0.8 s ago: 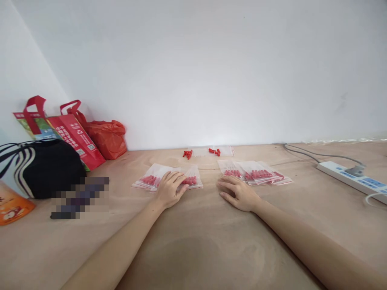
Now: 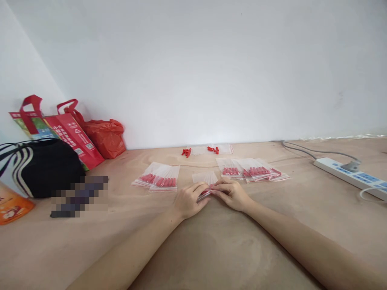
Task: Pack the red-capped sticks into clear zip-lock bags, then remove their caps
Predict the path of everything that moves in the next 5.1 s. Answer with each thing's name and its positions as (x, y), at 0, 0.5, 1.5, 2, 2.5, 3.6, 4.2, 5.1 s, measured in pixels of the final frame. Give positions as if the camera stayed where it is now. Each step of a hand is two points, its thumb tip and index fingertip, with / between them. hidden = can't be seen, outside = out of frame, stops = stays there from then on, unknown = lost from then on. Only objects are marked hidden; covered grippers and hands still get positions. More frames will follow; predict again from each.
clear zip-lock bag: (206, 181) (206, 181) (206, 181) (206, 181) (205, 184) (207, 203) stops
left hand: (210, 198)/(211, 190) (207, 194)/(207, 196) (206, 194)/(208, 197) (207, 196)/(210, 198) (212, 211)/(217, 206) (201, 214)/(207, 196) (200, 208)/(207, 196) (200, 202)/(207, 195)
right hand: (214, 192)/(209, 191) (211, 198)/(210, 196) (211, 196)/(209, 195) (211, 192)/(212, 196) (220, 188)/(216, 191) (219, 203)/(215, 202) (218, 212)/(214, 199) (215, 210)/(213, 199)

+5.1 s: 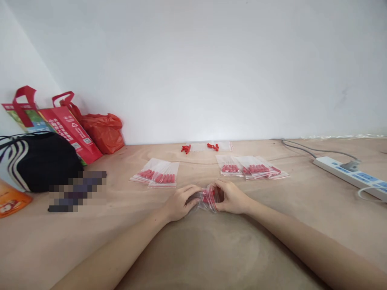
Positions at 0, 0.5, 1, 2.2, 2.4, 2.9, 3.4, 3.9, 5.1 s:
clear zip-lock bag: (204, 199) (204, 198) (201, 192) (202, 195) (202, 198) (206, 199) (210, 201) (209, 203) (156, 171)
bunch of red-capped sticks: hidden (214, 193) (219, 185) (211, 171) (205, 172) stops
bunch of red-capped sticks: hidden hidden hidden (206, 192) (206, 192) (206, 192) (215, 195) (245, 179) (216, 170)
left hand: (199, 199)/(206, 191) (198, 197)/(204, 193) (190, 192)/(197, 189) (192, 197)/(199, 188) (191, 197)/(198, 189) (198, 207)/(203, 189) (200, 211)/(206, 191) (200, 208)/(207, 197) (159, 167)/(156, 168)
right hand: (213, 206)/(211, 196) (219, 202)/(214, 195) (225, 189)/(218, 185) (208, 177)/(211, 170) (213, 182)/(212, 168) (214, 196)/(211, 189) (216, 202)/(218, 198) (252, 179)/(250, 176) (225, 185)/(219, 181)

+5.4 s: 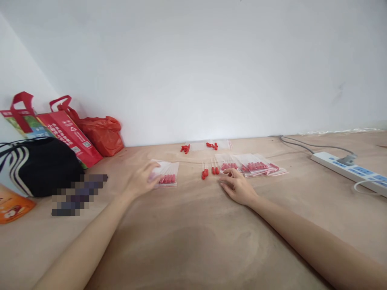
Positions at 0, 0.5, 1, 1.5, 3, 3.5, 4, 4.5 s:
clear zip-lock bag: (167, 176) (174, 172) (190, 181) (188, 183) (191, 184) (195, 189) (205, 201) (205, 202)
left hand: (160, 176)/(160, 167) (174, 182)/(177, 184) (186, 197)/(187, 196) (192, 198)/(190, 198) (193, 192)/(198, 194) (194, 197)/(198, 187) (205, 217)/(212, 200) (205, 209)/(210, 191)
right hand: (224, 184)/(218, 182) (223, 184)/(218, 182) (214, 193)/(211, 189) (205, 191)/(203, 192) (203, 196)/(203, 201) (212, 195)/(209, 195) (215, 195)/(209, 186) (216, 213)/(210, 195)

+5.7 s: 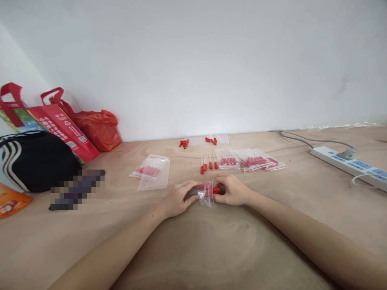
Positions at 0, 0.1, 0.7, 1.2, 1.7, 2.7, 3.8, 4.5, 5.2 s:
bunch of red-capped sticks: (203, 167) (203, 167) (203, 167) (203, 166) (196, 169) hidden hidden (194, 166) (191, 169)
bunch of red-capped sticks: (213, 164) (213, 164) (213, 164) (213, 164) (213, 164) (209, 165) (200, 166) stops
bunch of red-capped sticks: (213, 190) (217, 187) (219, 181) (229, 154) (212, 160) stops
left hand: (198, 195)/(204, 185) (198, 196)/(203, 185) (198, 196)/(203, 185) (205, 168)/(198, 166) (195, 164)/(194, 167) (210, 170)/(208, 161) (209, 159)/(206, 158) (196, 166)/(192, 165) (188, 167)/(187, 167)
right hand: (215, 196)/(218, 192) (219, 192)/(222, 189) (225, 181)/(225, 176) (230, 152)/(233, 152) (211, 161)/(208, 160) (222, 180)/(221, 183) (220, 183)/(219, 185) (220, 184)/(219, 186) (216, 191)/(214, 190)

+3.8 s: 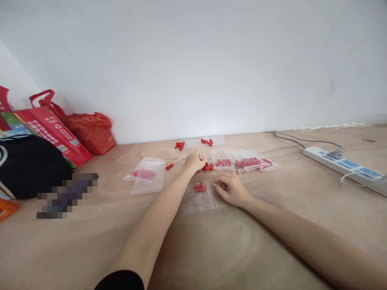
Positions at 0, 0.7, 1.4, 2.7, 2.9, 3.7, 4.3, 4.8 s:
clear zip-lock bag: (195, 199) (195, 199) (195, 199) (193, 201) (193, 202) (190, 203) (188, 209) (149, 177)
bunch of red-capped sticks: (199, 188) (199, 188) (199, 188) (212, 193) (214, 192) (222, 156) (212, 165) (212, 166)
left hand: (205, 161)/(202, 160) (191, 168)/(188, 168) (184, 169)/(183, 169) (193, 212)/(197, 192) (193, 212)/(198, 191) (204, 218)/(212, 200) (188, 200)/(185, 190) (139, 169)/(131, 167)
right hand: (216, 185)/(215, 187) (215, 186)/(214, 188) (211, 193)/(209, 192) (215, 201)/(214, 194) (217, 199)/(214, 192) (222, 158)/(220, 154) (210, 174)/(207, 167) (221, 187)/(215, 183)

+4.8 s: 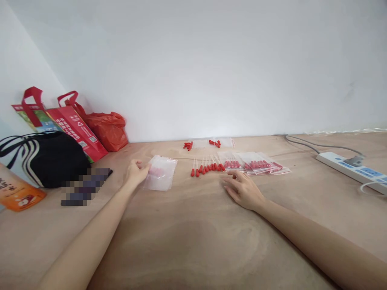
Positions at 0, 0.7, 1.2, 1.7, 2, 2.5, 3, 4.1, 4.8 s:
clear zip-lock bag: (160, 173) (173, 180) (173, 180) (164, 176) stops
clear zip-lock bag of red-capped sticks: (155, 171) (135, 149) (207, 197) (208, 205) (208, 215) (203, 212) (199, 206) (197, 212) (197, 212)
left hand: (149, 165)/(142, 163) (137, 150)/(136, 151) (204, 185)/(199, 188) (177, 178)/(172, 168) (204, 232)/(218, 197) (211, 234)/(214, 200) (214, 200)/(216, 187) (212, 193)/(216, 195) (211, 193)/(213, 198)
right hand: (229, 187)/(223, 183) (227, 189)/(222, 187) (224, 199)/(215, 191) (228, 204)/(218, 207) (230, 200)/(217, 202) (231, 190)/(223, 181) (224, 203)/(221, 202) (216, 208)/(221, 207) (217, 209)/(222, 208)

